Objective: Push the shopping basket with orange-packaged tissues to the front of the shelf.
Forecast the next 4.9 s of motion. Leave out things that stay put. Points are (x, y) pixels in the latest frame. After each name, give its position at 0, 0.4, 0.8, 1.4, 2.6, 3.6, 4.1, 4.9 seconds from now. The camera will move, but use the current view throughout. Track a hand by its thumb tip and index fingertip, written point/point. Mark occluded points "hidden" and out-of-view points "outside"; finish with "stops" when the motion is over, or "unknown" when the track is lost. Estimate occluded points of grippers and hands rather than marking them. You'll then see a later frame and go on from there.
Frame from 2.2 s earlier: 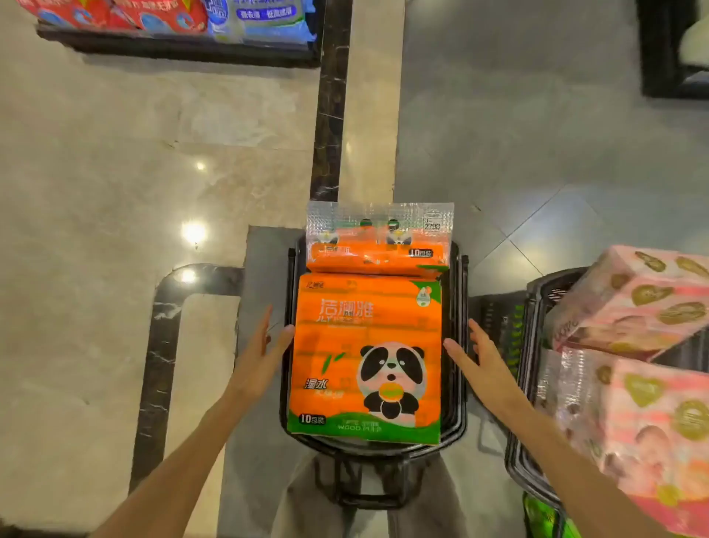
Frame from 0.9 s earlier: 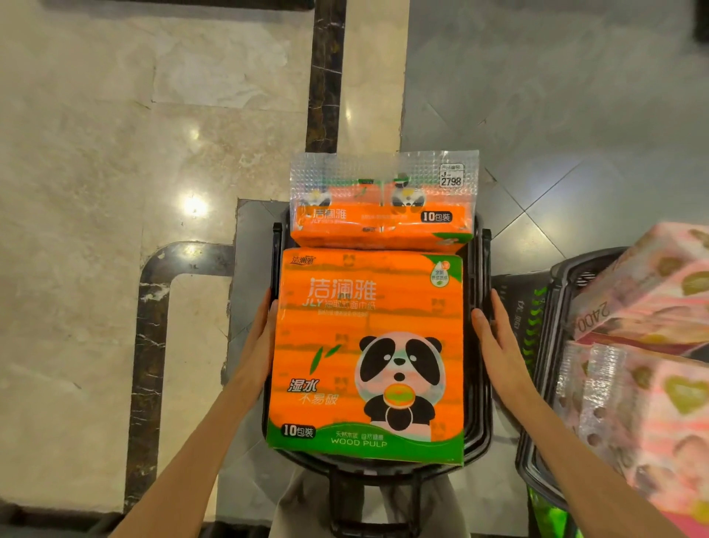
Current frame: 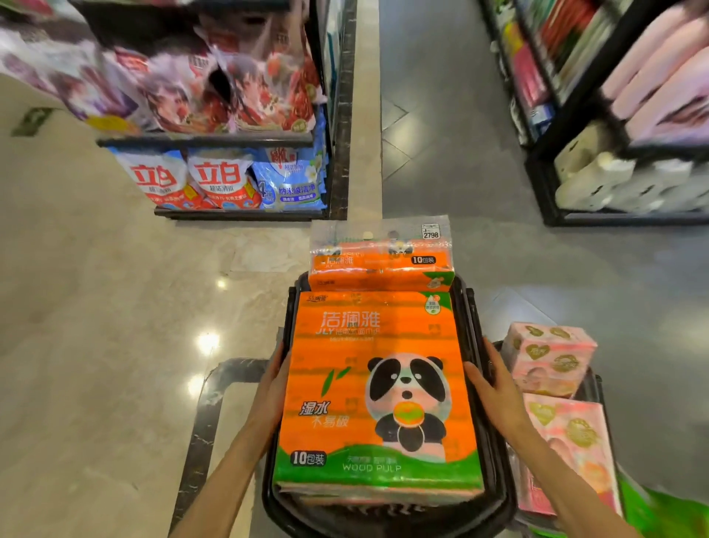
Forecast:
black shopping basket with orange panda tissue packs: (385, 402) (384, 389) (405, 316) (448, 172) outside outside outside (389, 20)
left hand: (298, 352)/(292, 340) (293, 348)/(274, 310) (324, 281)/(301, 252) (386, 141)/(362, 133) outside outside outside (382, 25)/(375, 35)
right hand: (468, 365)/(482, 339) (478, 352)/(499, 319) (494, 290)/(514, 262) (524, 156)/(540, 136) outside outside outside (382, 12)/(372, 7)

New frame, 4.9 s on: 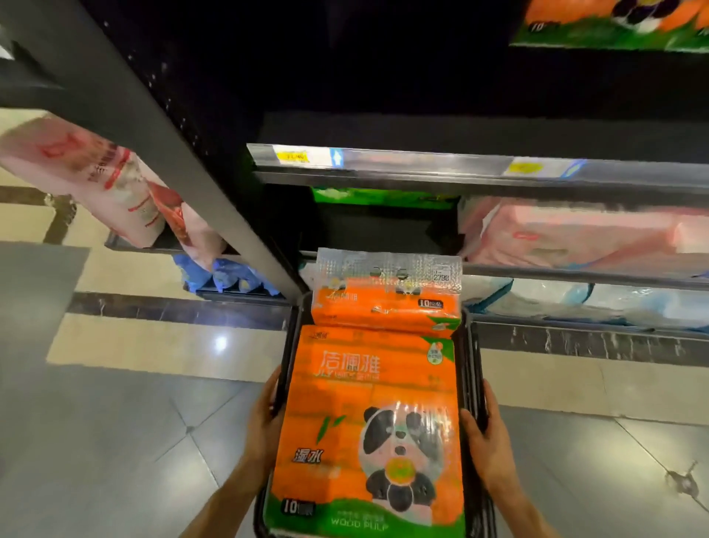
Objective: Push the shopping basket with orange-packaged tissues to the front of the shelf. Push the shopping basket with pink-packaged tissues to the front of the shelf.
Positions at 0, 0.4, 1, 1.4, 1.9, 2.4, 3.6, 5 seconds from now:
black shopping basket with orange panda tissue packs: (377, 422) (372, 411) (372, 394) (370, 371) stops
left hand: (300, 390)/(290, 369) (314, 382)/(299, 364) (314, 364)/(300, 353) (292, 367)/(284, 350) (220, 452)/(199, 409) outside outside outside
right hand: (460, 410)/(480, 379) (432, 383)/(449, 362) (424, 370)/(444, 352) (431, 377)/(450, 351) (370, 406)/(364, 339) outside outside outside

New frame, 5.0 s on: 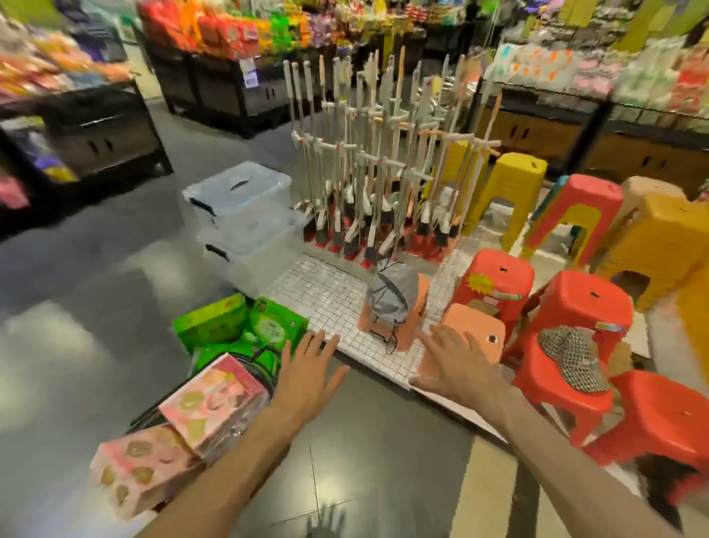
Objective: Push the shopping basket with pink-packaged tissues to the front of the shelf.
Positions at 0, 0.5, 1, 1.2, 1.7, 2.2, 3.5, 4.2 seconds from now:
black shopping basket with pink tissue packs: (199, 438) (199, 438) (199, 438) (199, 438) (199, 438) (199, 438) (224, 417) (226, 370)
pink tissue pack with baby picture: (213, 402) (213, 402) (213, 402) (213, 402) (213, 402) (213, 402) (223, 400) (223, 341)
left hand: (349, 364)/(335, 337) (258, 296)/(242, 299) (165, 322)/(157, 348) (167, 332)/(154, 357) (204, 359)/(198, 393) (220, 415)/(221, 437) (216, 449)/(224, 474) (238, 367)/(252, 408)
right hand: (409, 379)/(417, 325) (295, 279)/(282, 248) (187, 271)/(155, 277) (174, 274)/(140, 293) (179, 322)/(143, 338) (172, 360)/(152, 370) (177, 390)/(155, 400) (165, 334)/(141, 345)

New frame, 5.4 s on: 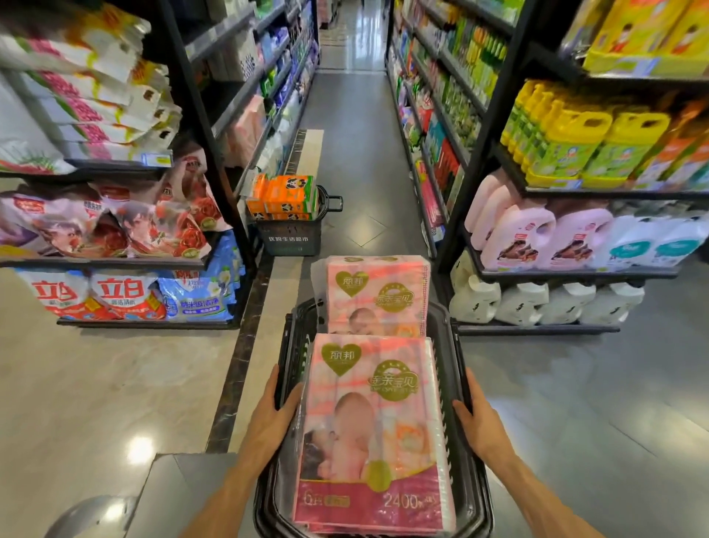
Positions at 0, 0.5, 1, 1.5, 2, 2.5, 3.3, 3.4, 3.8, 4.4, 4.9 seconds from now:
black shopping basket with pink tissue packs: (373, 427) (369, 284) (370, 202) (382, 149) (376, 115) (346, 96) (306, 106) (306, 112) (305, 132) (305, 165) (304, 168)
pink tissue pack with baby picture: (374, 433) (370, 289) (370, 207) (383, 152) (377, 118) (347, 98) (309, 106) (308, 112) (307, 133) (311, 164) (311, 168)
left hand: (302, 384)/(278, 363) (322, 243)/(305, 240) (333, 172)/(319, 171) (352, 124)/(337, 127) (349, 94)/(338, 97) (322, 84)/(309, 91) (289, 96)/(282, 116) (288, 102)/(282, 120) (290, 129)/(284, 140) (293, 158)/(288, 174) (291, 164)/(287, 178)
right hand: (456, 404)/(466, 367) (430, 277)/(442, 257) (415, 195)/(426, 181) (417, 142)/(423, 129) (405, 108)/(411, 97) (363, 84)/(361, 78) (308, 94)/(300, 92) (305, 100)/(298, 99) (302, 120)/(293, 118) (303, 153)/(295, 153) (302, 156)/(295, 155)

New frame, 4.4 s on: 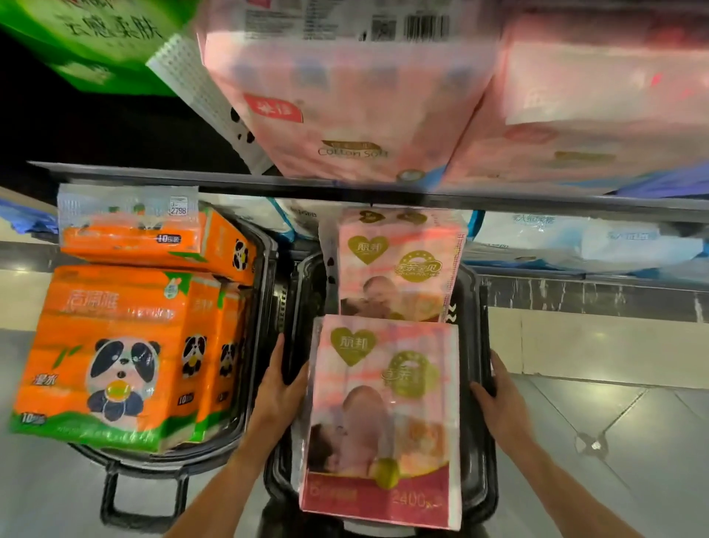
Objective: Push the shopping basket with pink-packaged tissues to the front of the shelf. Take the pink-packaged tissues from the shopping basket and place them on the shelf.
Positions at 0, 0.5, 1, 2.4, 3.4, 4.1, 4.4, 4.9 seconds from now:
black shopping basket with pink tissue packs: (382, 394) (383, 382) (377, 378) stops
left hand: (314, 360)/(281, 333) (310, 346)/(282, 325) (280, 356)/(268, 339) (343, 436)/(322, 383) unknown
right hand: (474, 385)/(485, 347) (470, 375)/(488, 344) (468, 384)/(486, 363) (412, 445)/(432, 412) unknown

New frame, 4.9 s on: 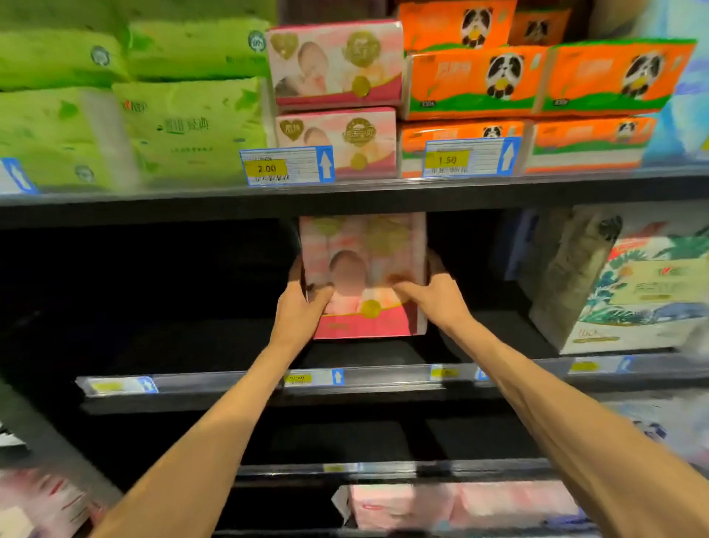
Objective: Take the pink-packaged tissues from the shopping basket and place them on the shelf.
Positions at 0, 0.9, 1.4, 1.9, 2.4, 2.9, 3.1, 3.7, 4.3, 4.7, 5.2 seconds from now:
pink tissue pack with baby picture: (363, 272) (366, 247) (368, 233) (425, 232) (457, 224) (455, 238) (456, 239) (456, 239) hidden hidden hidden
left hand: (330, 289)/(314, 270) (343, 265)/(322, 246) (350, 259)/(328, 232) (408, 258)/(384, 229) (437, 256)/(411, 226) (424, 269)/(407, 229) (437, 311)/(417, 271) outside outside outside outside
right hand: (399, 290)/(410, 286) (384, 272)/(405, 242) (386, 264)/(408, 235) (447, 261)/(484, 225) (469, 275)/(476, 233) (477, 298)/(491, 277) (486, 326)/(498, 281) outside outside outside outside

